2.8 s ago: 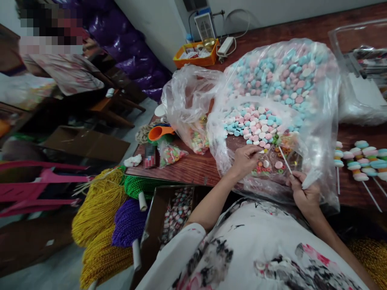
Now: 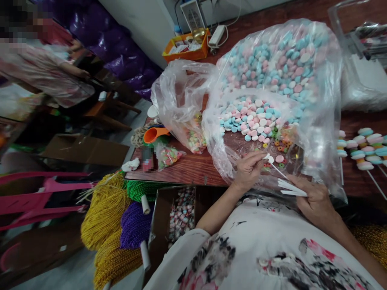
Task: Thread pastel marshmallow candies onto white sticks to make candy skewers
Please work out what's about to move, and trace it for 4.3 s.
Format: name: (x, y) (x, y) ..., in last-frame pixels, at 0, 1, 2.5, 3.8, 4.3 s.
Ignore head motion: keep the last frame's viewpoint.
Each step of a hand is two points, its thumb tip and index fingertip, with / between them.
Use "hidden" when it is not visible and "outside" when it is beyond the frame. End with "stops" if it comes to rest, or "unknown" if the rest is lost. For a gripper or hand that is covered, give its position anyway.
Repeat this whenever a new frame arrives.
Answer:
bundle of white sticks: (293, 189) (308, 182) (309, 184) (332, 174) (318, 175)
white skewer stick: (279, 171) (286, 166) (280, 166) (301, 155) (292, 159)
white marshmallow: (269, 159) (291, 171) (285, 170) (304, 162) (296, 164)
left hand: (269, 160)/(267, 156) (273, 161)/(274, 161) (265, 156)/(266, 154) (275, 147)/(279, 148) (268, 146)/(271, 148)
right hand: (299, 190)/(283, 176) (301, 184)/(293, 177) (295, 185)/(288, 175) (305, 173)/(302, 166) (301, 175)/(296, 173)

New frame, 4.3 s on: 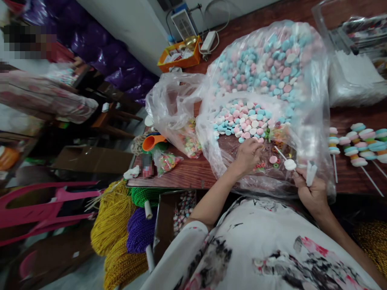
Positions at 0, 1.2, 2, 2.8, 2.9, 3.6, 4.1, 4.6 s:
bundle of white sticks: (311, 174) (289, 177) (289, 182) (289, 182) (289, 181) (315, 169) (316, 164) (311, 163)
white skewer stick: (285, 159) (273, 164) (271, 167) (272, 168) (271, 167) (283, 151) (289, 152) (284, 153)
white marshmallow: (290, 164) (279, 168) (276, 171) (277, 171) (277, 171) (288, 159) (292, 161) (288, 161)
orange candy ring: hidden (257, 151) (252, 151) (257, 159) (258, 159) hidden hidden (285, 154)
left hand: (261, 148)/(265, 148) (261, 155)/(260, 152) (256, 155)/(257, 151) (258, 160)/(258, 156) (260, 161)/(260, 157) (290, 158)/(291, 154) (279, 162)/(283, 162) (251, 146)/(251, 147)
right hand: (294, 175)/(290, 173) (290, 179)/(280, 173) (292, 184)/(277, 175) (290, 185)/(278, 176) (289, 185)/(278, 176) (286, 166)/(281, 165) (291, 166)/(291, 172) (288, 167)/(285, 167)

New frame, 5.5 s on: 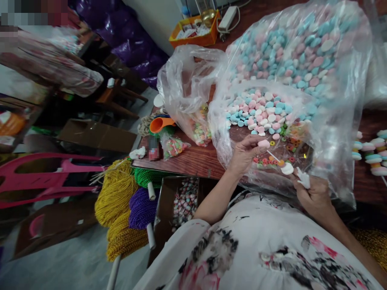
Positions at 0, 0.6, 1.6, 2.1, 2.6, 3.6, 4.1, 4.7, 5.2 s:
bundle of white sticks: (304, 179) (297, 184) (298, 176) (347, 161) (340, 166) (340, 167) (338, 169) (343, 172) (341, 171)
white skewer stick: (280, 163) (274, 164) (276, 162) (313, 149) (308, 154) stops
white marshmallow: (287, 168) (279, 170) (280, 166) (313, 157) (309, 162) stops
orange candy ring: (281, 164) (275, 164) (275, 160) (313, 153) (308, 157) stops
pink marshmallow: (264, 144) (265, 145) (270, 148) (313, 147) (308, 152) stops
left hand: (268, 150)/(264, 140) (267, 149)/(265, 144) (271, 154)/(272, 144) (260, 146)/(261, 138) (243, 155)/(249, 149) (250, 152)/(254, 151) (258, 155)/(258, 157) (242, 152)/(247, 153) (245, 154)/(248, 155)
right hand: (295, 180)/(285, 174) (286, 185)/(277, 174) (281, 176)/(279, 182) (308, 163)/(304, 170) (307, 167)/(305, 176) (306, 168)/(303, 176) stops

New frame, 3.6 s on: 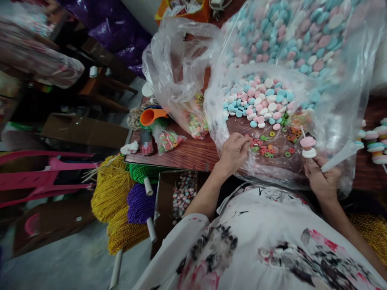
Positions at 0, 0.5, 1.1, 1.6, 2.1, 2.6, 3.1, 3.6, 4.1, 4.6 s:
bundle of white sticks: (341, 156) (339, 158) (345, 161) (343, 161) (332, 170) (294, 176) (308, 176) (308, 170) (326, 157) (314, 166)
white skewer stick: (307, 145) (306, 146) (310, 146) (309, 147) (304, 153) (276, 160) (279, 158) (283, 159) (304, 146) (292, 151)
white marshmallow: (309, 153) (308, 154) (311, 155) (310, 155) (306, 158) (282, 165) (285, 164) (285, 165) (306, 152) (296, 157)
orange candy ring: (308, 148) (307, 149) (311, 150) (309, 151) (293, 156) (278, 162) (280, 160) hidden hidden hidden
pink marshmallow: (308, 142) (309, 143) (313, 145) (308, 145) (302, 150) (273, 158) (275, 156) (286, 157) (309, 144) (296, 148)
green candy ring: hidden hidden hidden hidden hidden (258, 144) (263, 146) (279, 152) (299, 138) (286, 143)
pale pink-white marshmallow: hidden hidden hidden hidden hidden hidden hidden hidden (260, 124) (267, 131)
left hand: (249, 144)/(253, 143) (257, 147)/(257, 149) (241, 145)/(246, 145) (243, 147)/(246, 147) (249, 153)/(251, 152) (259, 147)/(259, 142) (264, 149)/(261, 146) (280, 157)/(275, 155) (266, 131)/(268, 124) (266, 129)/(263, 130)
right hand: (306, 159)/(303, 167) (306, 159)/(303, 168) (308, 160)/(305, 167) (307, 161)/(304, 166) (303, 167)/(301, 169) (291, 178)/(280, 171) (290, 176)/(282, 170) (288, 170)/(289, 181) (305, 160)/(302, 165) (300, 166)/(295, 166)

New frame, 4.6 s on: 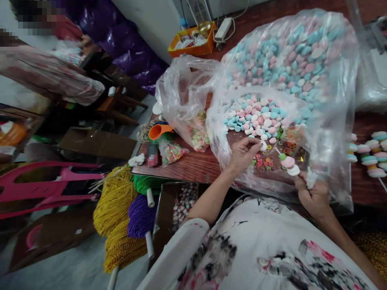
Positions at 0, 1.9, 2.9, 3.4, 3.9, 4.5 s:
bundle of white sticks: (311, 179) (287, 191) (374, 167) hidden hidden (296, 168)
white skewer stick: (289, 164) (275, 172) (359, 157) hidden hidden hidden
white marshmallow: (293, 170) (279, 177) (360, 162) hidden hidden hidden
pink marshmallow: (288, 162) (272, 169) (362, 149) (365, 157) hidden hidden
green candy ring: (283, 156) (267, 162) (352, 143) hidden hidden hidden
pale pink-white marshmallow: (263, 146) (266, 158) (353, 135) (360, 143) hidden hidden
left hand: (262, 144)/(260, 144) (260, 161)/(269, 157) (260, 151)/(257, 138) (274, 167)/(281, 168) (247, 148)/(250, 147) (227, 136)/(226, 126)
right hand: (298, 179)/(292, 178) (289, 193)/(275, 179) (358, 172)/(352, 172) unknown

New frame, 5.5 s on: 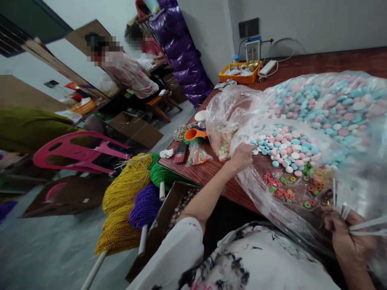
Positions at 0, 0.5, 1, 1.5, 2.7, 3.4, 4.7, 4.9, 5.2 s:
bundle of white sticks: (357, 223) (354, 219) (339, 211) (325, 204) (323, 213) (309, 207) (321, 210) (312, 211) (307, 209)
blue and white marshmallow: hidden hidden (268, 161) (283, 174) (288, 181) (288, 181) (308, 208) (304, 209) (298, 205)
white skewer stick: (334, 195) (326, 196) (315, 195) (304, 194) (300, 201) (297, 199) (299, 197) (297, 199) (295, 198)
left hand: (251, 153)/(257, 149) (255, 155)/(259, 155) (269, 165)/(273, 161) (288, 179)/(285, 170) (286, 185)/(291, 179) (294, 188)/(294, 178) (295, 190)/(292, 182) (289, 190)/(290, 185) (293, 193)/(297, 190)

